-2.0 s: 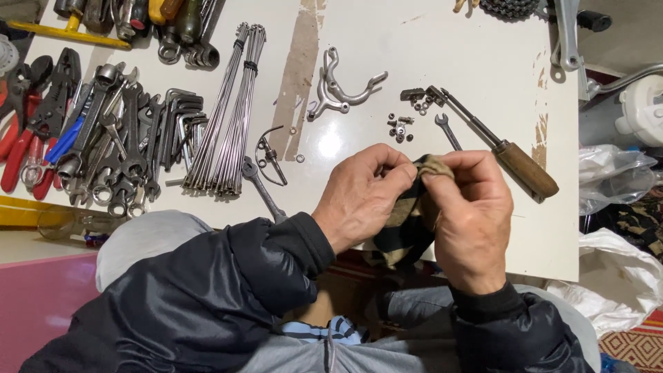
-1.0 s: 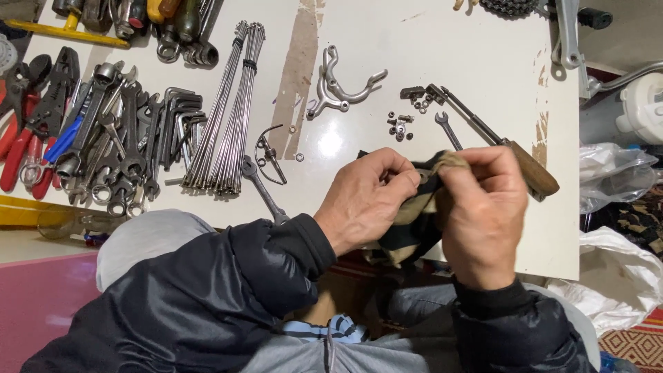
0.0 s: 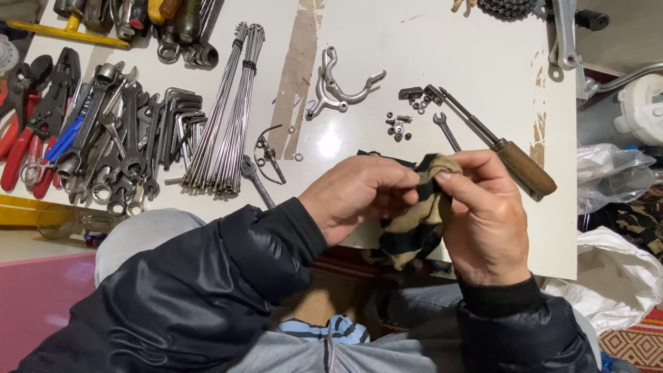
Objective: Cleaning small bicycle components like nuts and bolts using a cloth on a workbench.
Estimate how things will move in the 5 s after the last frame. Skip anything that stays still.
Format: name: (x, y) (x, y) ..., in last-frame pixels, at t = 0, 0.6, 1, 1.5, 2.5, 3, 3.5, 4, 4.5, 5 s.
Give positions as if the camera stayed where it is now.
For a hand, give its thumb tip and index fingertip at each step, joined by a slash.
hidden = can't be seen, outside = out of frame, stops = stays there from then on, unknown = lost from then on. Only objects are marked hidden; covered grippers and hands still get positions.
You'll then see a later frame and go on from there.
left hand: (416, 180)/(423, 189) (410, 176)/(401, 184) (412, 175)/(409, 186) (411, 173)/(407, 187) (412, 177)/(413, 188) (418, 183)/(418, 182) (422, 181)/(421, 177) (415, 182)/(419, 187) (411, 164)/(413, 167) (410, 171)/(410, 175)
right hand: (440, 175)/(448, 164) (426, 177)/(427, 162) (428, 176)/(434, 176) (423, 180)/(426, 171) (427, 183)/(431, 174) (432, 182)/(439, 177) (435, 177)/(442, 173) (436, 188)/(438, 179) (431, 177)/(440, 166) (434, 168)/(447, 152)

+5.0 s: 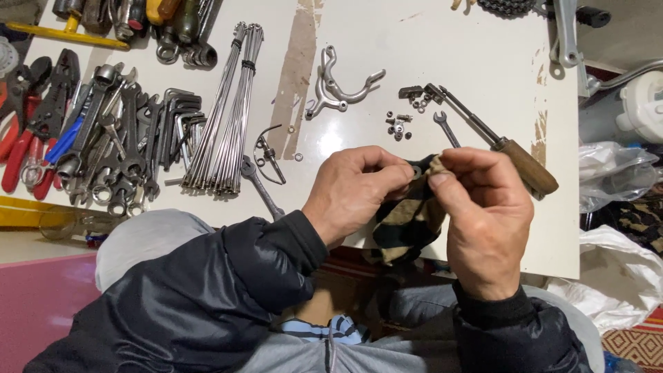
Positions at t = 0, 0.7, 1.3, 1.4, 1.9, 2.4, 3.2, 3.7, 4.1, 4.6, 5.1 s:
black and tan striped cloth: (409, 218) (406, 227) (406, 227) (405, 227) (402, 227) (398, 227) (403, 223) (408, 217) (407, 217) (407, 220) (408, 223)
left hand: (410, 173)/(411, 178) (413, 175)/(420, 170) (418, 179)/(426, 176) (420, 180)/(424, 175) (415, 176)/(425, 175) (411, 165)/(418, 177) (414, 169)/(419, 179) (412, 165)/(416, 177) (410, 164)/(414, 175) (416, 170)/(415, 181) (412, 186)/(414, 196)
right hand: (435, 171)/(448, 155) (427, 179)/(427, 171) (435, 174)/(431, 170) (438, 173)/(436, 168) (437, 171)/(435, 166) (428, 178)/(425, 170) (430, 170)/(430, 164) (438, 168)/(439, 158) (437, 168)/(442, 157) (437, 164)/(443, 159) (428, 170)/(434, 157)

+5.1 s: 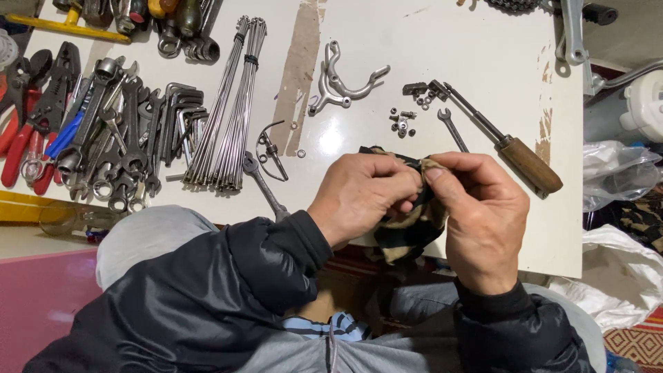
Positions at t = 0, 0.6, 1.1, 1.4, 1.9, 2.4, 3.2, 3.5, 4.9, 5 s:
black and tan striped cloth: (410, 224) (408, 222) (403, 226) (402, 222) (403, 225) (405, 222) (403, 226) (405, 214) (535, 208) (543, 208)
small round metal nut: (421, 174) hidden hidden hidden hidden hidden hidden (399, 157) hidden hidden
left hand: (415, 187)/(416, 196) (410, 174)/(420, 171) (415, 182)/(422, 180) (412, 169)/(418, 171) (413, 175)/(420, 176) (412, 173)/(418, 168) (417, 178)/(421, 171) (394, 160)/(399, 154) (316, 145)/(315, 143) (371, 169)/(367, 160)
right hand: (431, 170)/(437, 157) (428, 172)/(435, 162) (430, 176)/(428, 170) (426, 181)/(426, 173) (432, 176)/(434, 169) (427, 175)/(434, 166) (426, 177)/(430, 171) (436, 176)/(444, 168) unknown

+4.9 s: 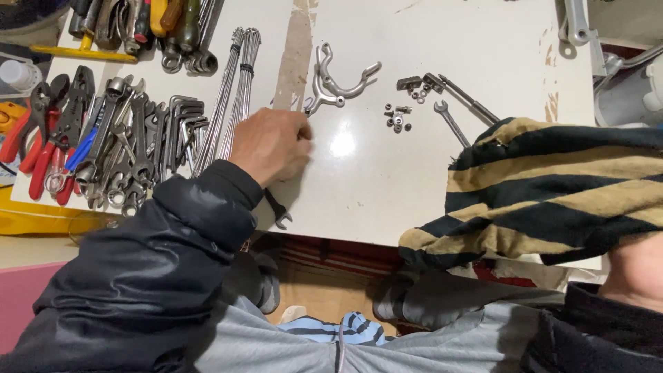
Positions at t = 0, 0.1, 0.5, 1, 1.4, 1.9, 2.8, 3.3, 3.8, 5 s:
black and tan striped cloth: (537, 195) (545, 194) (547, 181) (540, 192) (482, 227) (484, 223) (615, 156) (610, 151) (572, 172) (593, 159)
left hand: (311, 144)/(311, 142) (363, 163)/(360, 155) (442, 217)/(440, 207) (407, 157)/(412, 153) (480, 205)/(490, 199) (440, 208)/(442, 215) (356, 83)/(359, 91) (321, 106)/(317, 122) (314, 87)/(313, 98) (372, 129)/(373, 127)

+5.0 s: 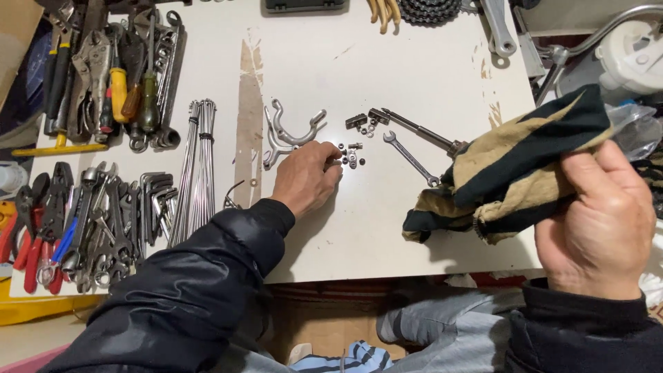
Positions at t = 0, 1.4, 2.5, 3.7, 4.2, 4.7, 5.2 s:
black and tan striped cloth: (518, 171) (402, 203) (394, 227) (397, 250) (407, 225) (398, 229) (400, 229)
tiny dark metal fastener: (341, 146) hidden hidden (389, 197) (373, 187) hidden hidden
left hand: (333, 166)/(335, 162) (373, 185)/(386, 179) (379, 183)/(388, 190) (391, 201)/(390, 211) (368, 183)/(376, 187) (384, 187)/(381, 204) (390, 194)/(387, 208)
right hand: (559, 143)/(563, 118) (416, 197)/(402, 180) (394, 200)/(387, 190) (404, 203)/(394, 196) (416, 182)/(410, 170) (402, 184)/(399, 176) (403, 185)/(404, 179)

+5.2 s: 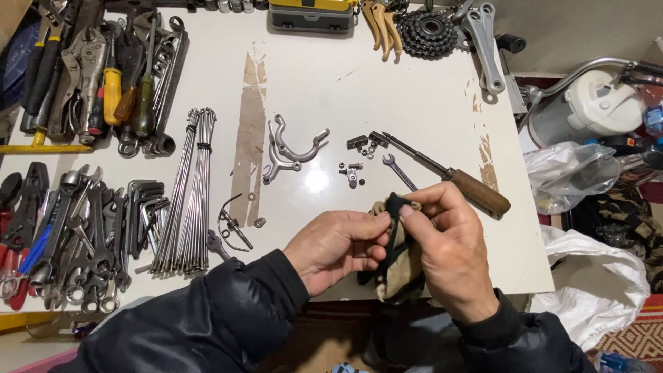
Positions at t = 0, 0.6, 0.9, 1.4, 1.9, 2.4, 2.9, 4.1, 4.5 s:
left hand: (389, 218)/(386, 232) (385, 218)/(391, 227) (391, 225)/(391, 233) (377, 209)/(388, 208) (391, 225)/(392, 233) (393, 224)/(391, 230) (387, 216)/(387, 226) (387, 215)/(393, 213) (393, 221)/(396, 220)
right hand: (403, 210)/(404, 205) (403, 225)/(401, 213) (407, 219)/(408, 211) (409, 223)/(408, 211) (409, 214)/(410, 205) (409, 211)/(411, 199) (404, 218)/(396, 207) (408, 229)/(403, 212) (404, 231)/(403, 222)

